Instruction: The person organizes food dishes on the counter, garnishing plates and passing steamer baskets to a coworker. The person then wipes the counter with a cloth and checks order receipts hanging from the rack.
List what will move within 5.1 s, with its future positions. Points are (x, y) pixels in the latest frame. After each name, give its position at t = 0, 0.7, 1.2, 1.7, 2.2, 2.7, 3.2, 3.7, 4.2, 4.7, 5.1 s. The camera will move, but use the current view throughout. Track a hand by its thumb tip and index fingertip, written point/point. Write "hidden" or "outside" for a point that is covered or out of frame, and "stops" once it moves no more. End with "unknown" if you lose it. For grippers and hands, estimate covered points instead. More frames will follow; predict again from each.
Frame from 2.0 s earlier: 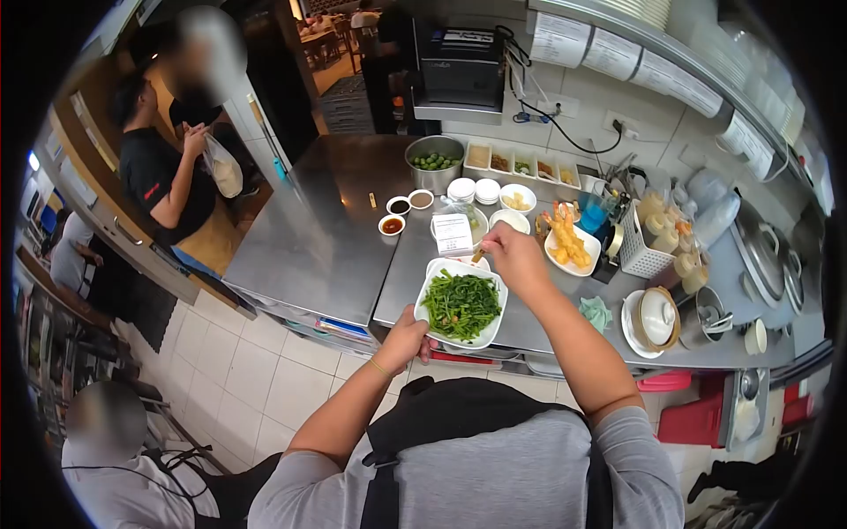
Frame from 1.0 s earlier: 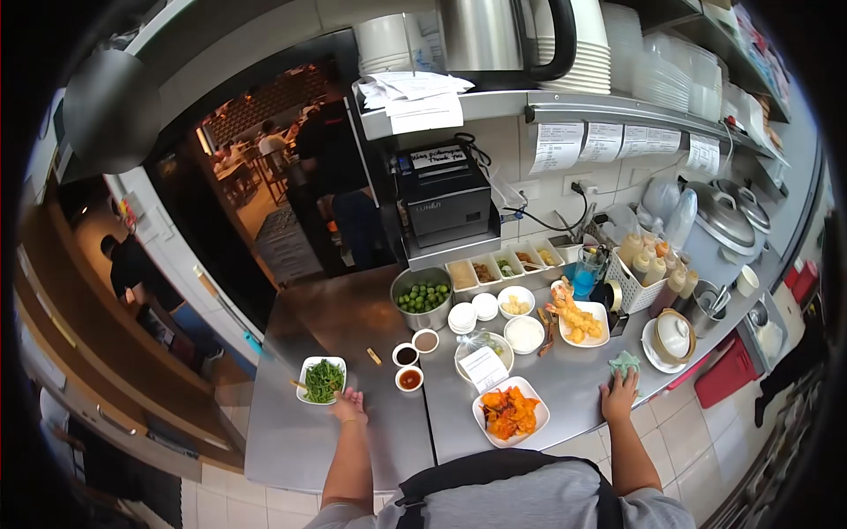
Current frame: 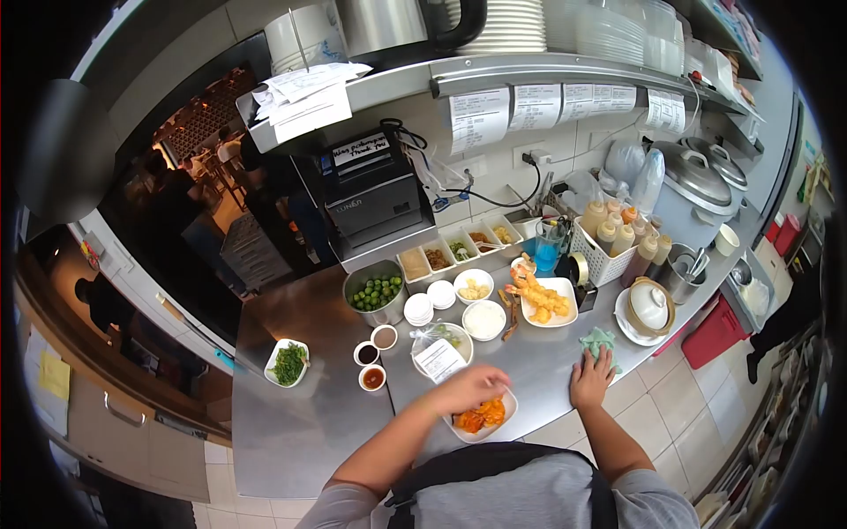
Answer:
white order receipt: (479, 118) (479, 118) (479, 118) (472, 119) (483, 162) (271, 26) (328, 68) (292, 98) stops
white order receipt: (536, 107) (536, 107) (536, 107) (536, 107) (536, 107) (536, 107) (536, 107) (516, 128) (479, 134) (477, 140) (476, 125)
white order receipt: (580, 102) (580, 102) (580, 102) (580, 102) (580, 102) (580, 102) (580, 102) (575, 119) (538, 101) (525, 116) (519, 115)
wooden clothespin: (503, 385) (518, 328) (511, 331) stops
left hand: (505, 391)/(509, 384) (544, 344)/(535, 341) (538, 300)/(524, 302) (467, 160)/(463, 146) (484, 194)/(483, 178) outside/(270, 2) (415, 39)/(392, 13) (525, 152)/(520, 125) (494, 159)/(490, 124) (494, 162)/(494, 123) (498, 141)/(497, 100)
right hand: (579, 368)/(590, 352) (586, 368)/(585, 345) (589, 360)/(587, 342) (588, 360)/(586, 344) (588, 360)/(585, 343) (588, 358)/(586, 341) (595, 345)/(594, 325) (576, 144)/(573, 140) (545, 142)/(539, 141) (554, 137)/(535, 139) (596, 134)/(594, 132)

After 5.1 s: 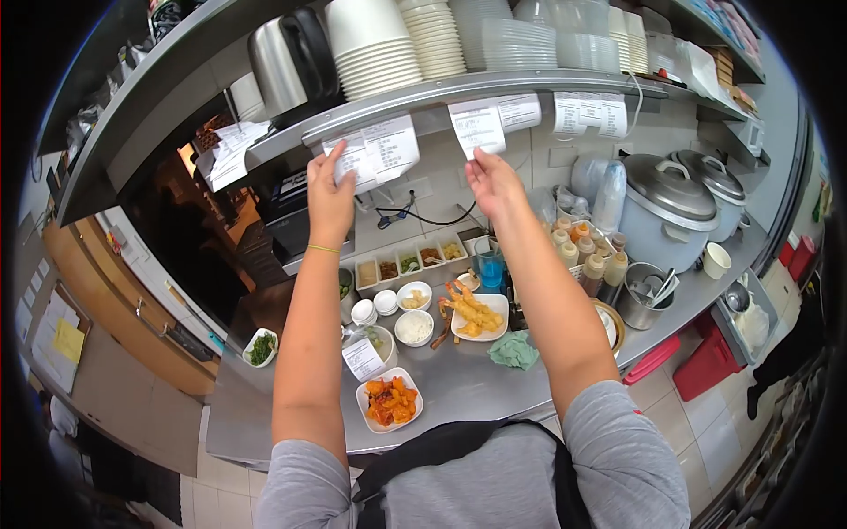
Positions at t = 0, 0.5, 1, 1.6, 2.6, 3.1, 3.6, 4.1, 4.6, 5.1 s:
white square plate of green vegetables: (261, 348) (261, 348) (261, 348) (269, 364) (346, 414) (374, 404) stops
white square plate of orange glazed food: (390, 401) (390, 401) (390, 401) (390, 401) (402, 396) (434, 393) stops
white order receipt: (232, 151) (232, 151) (232, 151) (232, 151) (232, 151) (232, 151) (241, 142) (232, 130) stops
white order receipt: (478, 128) (432, 128) stops
white order receipt: (568, 114) (568, 114) (568, 114) (511, 124) (467, 118) stops
left hand: (351, 175)/(345, 143) (295, 319)/(284, 309) (256, 368)/(262, 368) (267, 385)/(270, 383) (331, 440)/(340, 437) (271, 341)/(275, 346) (228, 141)/(210, 126) (224, 153)/(220, 112) stops
right hand: (477, 151)/(480, 148) (439, 142)/(435, 140) (532, 140)/(528, 145) (510, 145)/(513, 146) (423, 362)/(422, 384) (489, 365)/(496, 365) (509, 375)/(508, 366) stops

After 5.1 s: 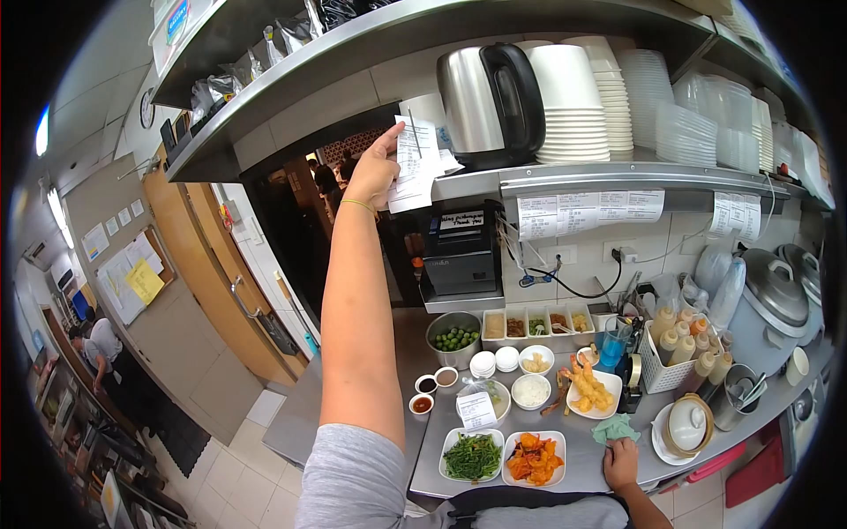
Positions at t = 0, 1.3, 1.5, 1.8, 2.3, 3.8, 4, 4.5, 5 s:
white square plate of green vegetables: (472, 455) (471, 455) (450, 463) (387, 449) (358, 381) (370, 359) stops
white square plate of orange glazed food: (533, 459) (533, 459) (533, 459) (533, 459) (533, 459) (535, 441) (533, 422) (520, 340) (534, 328)
white order receipt: (416, 153) hidden hidden hidden (408, 183) stops
wooden clothespin: hidden hidden (444, 491) hidden hidden (382, 341) stops
small white garnish spoon: hidden hidden hidden hidden hidden (560, 323) (562, 316) (562, 327) (545, 309)
left hand: (400, 175)/(406, 128) (444, 472)/(446, 470) (420, 476)/(420, 471) (368, 467)/(372, 466) (365, 391)/(370, 387) (512, 456)/(516, 452) (509, 439)/(513, 434) (504, 358)/(510, 357) (522, 344)/(529, 346)
right hand: (610, 453)/(611, 446) (604, 450)/(604, 441) (603, 450)/(604, 442) (603, 449)/(604, 441) (582, 467)/(574, 468) (568, 323)/(568, 323) (569, 318)/(570, 320) (578, 324)/(577, 325) (570, 326)/(560, 310)

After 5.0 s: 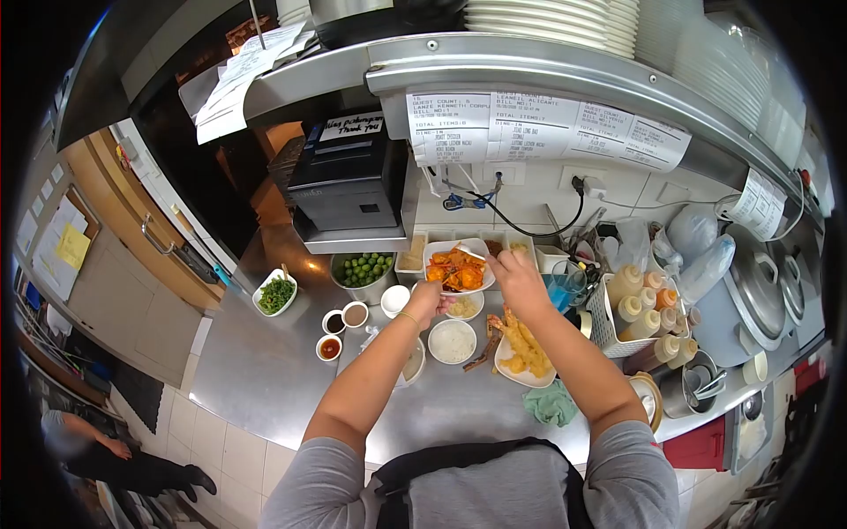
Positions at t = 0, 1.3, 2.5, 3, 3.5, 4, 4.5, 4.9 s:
white square plate of orange glazed food: (458, 267) (424, 310) (424, 334) (444, 417) (518, 437) (459, 435) stops
green cleaning cloth: (549, 403) (549, 403) (549, 403) (544, 400) (546, 419) (548, 439) (560, 416) (558, 414)
small white garnish spoon: (471, 253) (492, 263) (492, 263) (492, 263) hidden hidden hidden hidden
left hand: (441, 287)/(450, 290) (397, 337)/(402, 329) (396, 365)/(402, 352) (416, 439)/(422, 429) (485, 467)/(492, 453) (436, 457)/(436, 446) (393, 475)/(440, 491) unknown
right hand: (503, 279)/(491, 257) (515, 252)/(516, 252) (459, 294)/(462, 293) (540, 416)/(553, 406) (539, 421)/(515, 416) (554, 447)/(553, 440) (542, 435)/(548, 428) (542, 434)/(549, 428)

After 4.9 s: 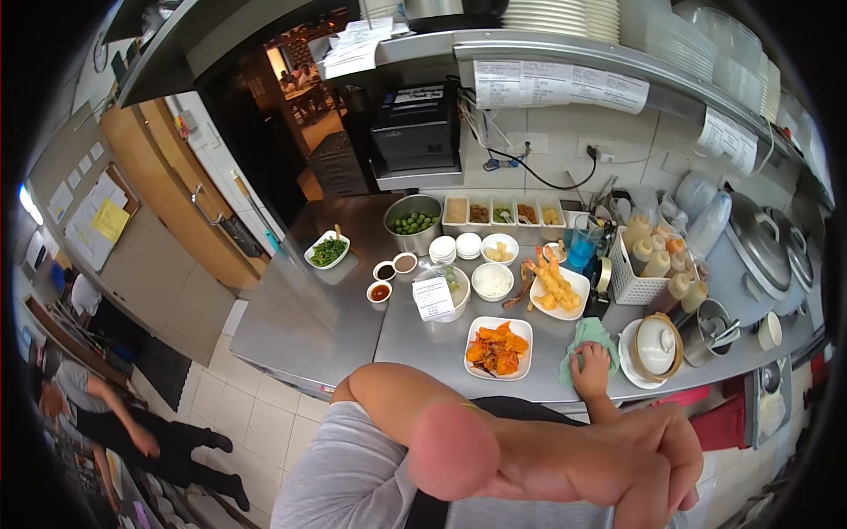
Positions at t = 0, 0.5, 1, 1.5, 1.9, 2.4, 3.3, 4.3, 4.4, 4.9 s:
white square plate of orange glazed food: (498, 349) (498, 349) (498, 349) (498, 349) (498, 349) (498, 348) (305, 340) (282, 327) stops
white plate of shrimp tempura: (559, 291) (559, 291) (559, 291) (559, 291) (559, 291) (559, 291) (559, 291) (559, 291) (558, 290) (541, 326)
small bowl of white rice: (492, 280) (492, 280) (492, 280) (492, 280) (492, 280) (493, 279) (412, 353) (315, 329) stops
left hand: (387, 385)/outside (380, 387)/outside (617, 480)/(643, 443) (550, 456)/(542, 465) (519, 268)/(515, 275) (474, 372)/(474, 363) (309, 362)/(310, 358) (302, 326)/(283, 319) (334, 309)/(307, 295) (473, 345)/(452, 312)
right hand: (575, 358)/(581, 353) (577, 357)/(582, 352) (577, 356)/(582, 350) (577, 357)/(582, 351) (581, 354)/(584, 349) (502, 295)/(513, 259) (414, 368)/(401, 317) (544, 324)/(543, 324) (569, 318)/(569, 319) (559, 346)/(558, 344)

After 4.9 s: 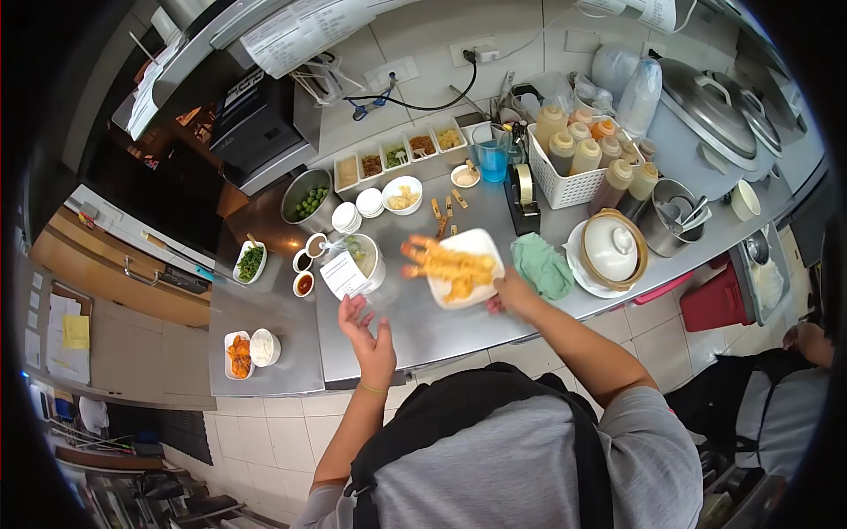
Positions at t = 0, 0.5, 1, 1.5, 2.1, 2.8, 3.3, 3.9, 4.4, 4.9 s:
white plate of shrimp tempura: (462, 268) (438, 285) (438, 285) (438, 285) (438, 285) (438, 285) (447, 261) (460, 223) stops
small white cup of pale dipping sauce: (464, 176) (464, 176) (464, 176) (463, 174) (464, 176) (437, 183) stops
left hand: (384, 321)/(347, 296) (377, 343)/(344, 325) (422, 332)/(418, 323) (406, 350)/(401, 341) (398, 358)/(391, 345) (410, 343)/(404, 331) (434, 305)/(427, 291) (420, 387)/(424, 388) (412, 396)/(413, 402) (495, 320)/(494, 338)
right hand: (494, 281)/(494, 278) (472, 266)/(466, 254) (469, 230)/(464, 209) (475, 186)/(475, 181) (476, 186)/(478, 183) (474, 189)/(469, 175) (476, 196)/(476, 185) (555, 352)/(553, 352) (615, 332)/(607, 328) (647, 286)/(636, 279)

